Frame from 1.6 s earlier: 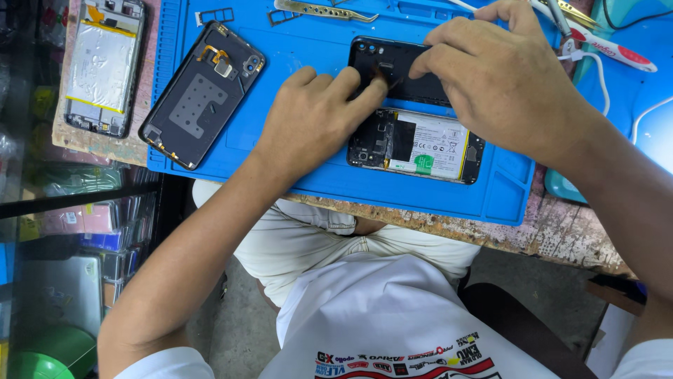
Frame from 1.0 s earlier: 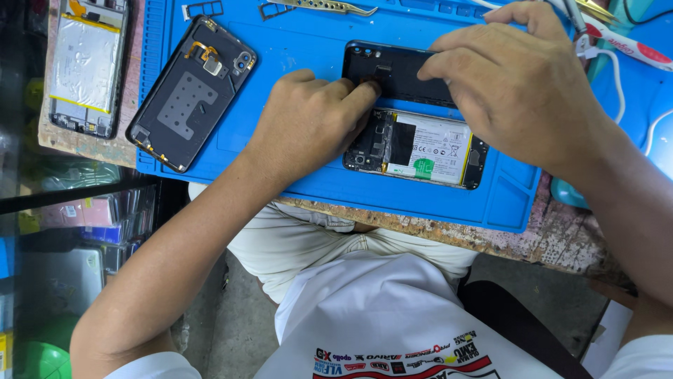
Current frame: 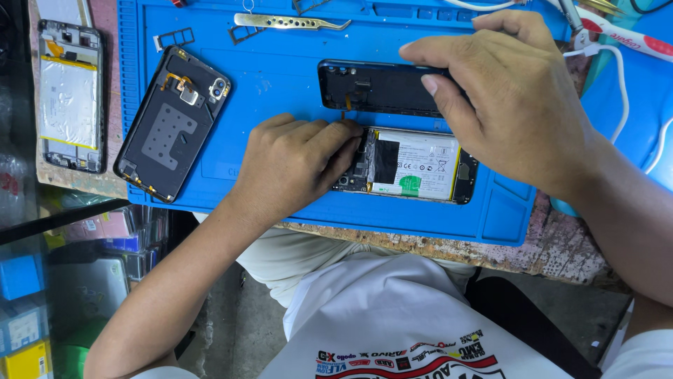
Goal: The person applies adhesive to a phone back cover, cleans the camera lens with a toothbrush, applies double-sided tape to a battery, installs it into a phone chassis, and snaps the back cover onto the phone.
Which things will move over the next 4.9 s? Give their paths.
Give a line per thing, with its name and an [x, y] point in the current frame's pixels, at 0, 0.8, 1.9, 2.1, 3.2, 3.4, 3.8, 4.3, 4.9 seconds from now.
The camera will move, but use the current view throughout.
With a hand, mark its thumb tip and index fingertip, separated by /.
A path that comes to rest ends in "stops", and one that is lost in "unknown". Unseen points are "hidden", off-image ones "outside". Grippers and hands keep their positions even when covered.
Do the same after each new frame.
dark blue phone back cover: [387, 88] [388, 79] [386, 80] [384, 82] [383, 84] [386, 86] [398, 111] [405, 142] [403, 142]
left hand: [353, 146]/[348, 136] [351, 143]/[348, 132] [350, 135]/[349, 120] [350, 139]/[352, 122] [354, 158]/[352, 152] [359, 155]/[350, 149] [335, 131]/[312, 74] [353, 180]/[345, 128] [346, 184]/[346, 132]
right hand: [434, 81]/[417, 60] [425, 69]/[404, 44] [424, 69]/[396, 49] [425, 71]/[396, 50] [411, 79]/[391, 54] [417, 92]/[398, 55] [431, 138]/[423, 101] [434, 193]/[434, 133] [441, 200]/[442, 131]

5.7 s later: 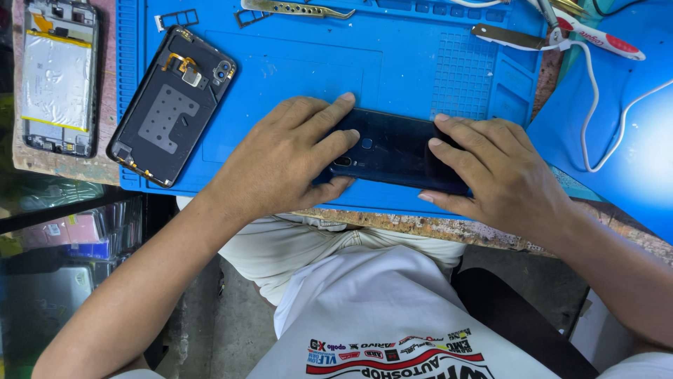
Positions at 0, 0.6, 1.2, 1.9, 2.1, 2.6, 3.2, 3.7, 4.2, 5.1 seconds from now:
dark blue phone back cover: [397, 149] [399, 149] [401, 147] [400, 127] [403, 119] [403, 122] [414, 128] [418, 124] [419, 139] [415, 140]
black phone chassis with white battery: [399, 161] [399, 160] [401, 158] [400, 131] [403, 122] [403, 124] [414, 130] [418, 126] [419, 140] [415, 140]
left hand: [345, 184]/[348, 136] [356, 180]/[350, 133] [360, 173]/[350, 134] [367, 133]/[367, 103] [366, 126]/[370, 100] [369, 123]/[373, 102] [396, 136]/[407, 110] [396, 135]/[410, 109] [372, 148]/[393, 119] [387, 154]/[383, 131]
right hand: [428, 199]/[439, 146] [440, 185]/[442, 144] [445, 184]/[441, 145] [444, 158]/[456, 139] [442, 145]/[466, 134] [443, 148]/[452, 118] [442, 150]/[454, 124] [438, 148]/[453, 122] [445, 161]/[453, 127] [450, 159]/[455, 128]

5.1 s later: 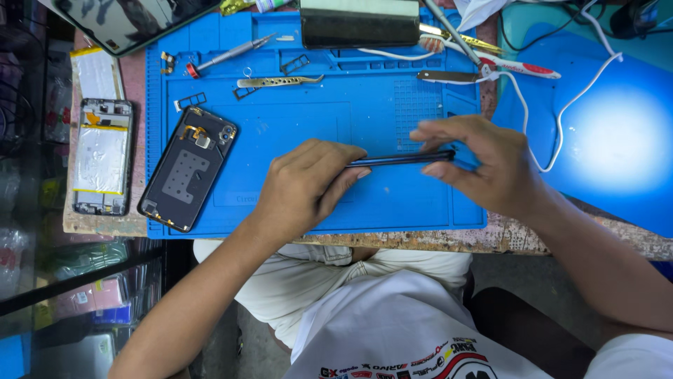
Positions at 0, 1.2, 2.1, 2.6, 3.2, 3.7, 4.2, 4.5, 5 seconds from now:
dark blue phone back cover: [387, 160] [347, 198] [352, 197] [368, 195] [369, 162] hidden hidden hidden hidden
black phone chassis with white battery: [387, 160] [346, 188] [349, 188] [366, 184] [369, 153] [347, 141] [351, 151] stops
left hand: [365, 173]/[359, 156] [300, 209]/[291, 191] [332, 208]/[328, 194] [339, 214]/[351, 183] [342, 175]/[337, 160] [331, 164]/[324, 155] [335, 168]/[326, 158] [337, 168]/[325, 147] [337, 168]/[309, 120]
right hand: [419, 172]/[419, 147] [371, 206]/[368, 177] [377, 206]/[374, 179] [391, 206]/[390, 175] [397, 170]/[408, 80] [400, 122]/[337, 151] [383, 139]/[341, 166] [391, 126]/[340, 147] [393, 139]/[338, 157]

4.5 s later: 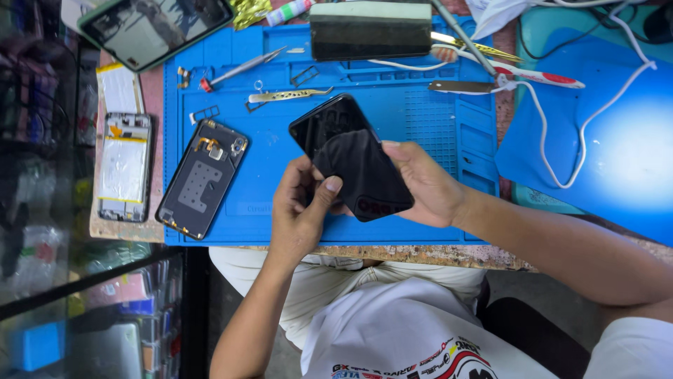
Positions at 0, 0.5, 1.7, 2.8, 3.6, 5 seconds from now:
black phone chassis with white battery: [350, 158] [350, 160] [360, 160] [370, 173] [362, 173] [367, 167]
left hand: [336, 181]/[325, 161] [336, 182]/[310, 136] [343, 187]/[318, 135] [329, 192]/[271, 138] [348, 187]/[345, 167] [347, 161]/[343, 146]
right hand: [387, 143]/[340, 161] [389, 155]/[338, 171] [397, 143]/[341, 154] [382, 190]/[379, 166] [381, 186]/[370, 161] [387, 160]/[389, 139]

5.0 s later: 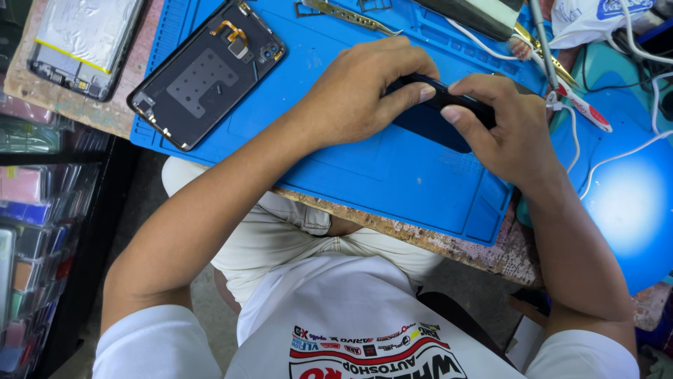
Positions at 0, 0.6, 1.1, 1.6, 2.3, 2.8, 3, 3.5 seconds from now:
right hand: [446, 113]/[462, 90] [451, 114]/[459, 88] [451, 116]/[461, 88] [451, 118]/[462, 86] [452, 118]/[466, 83] stops

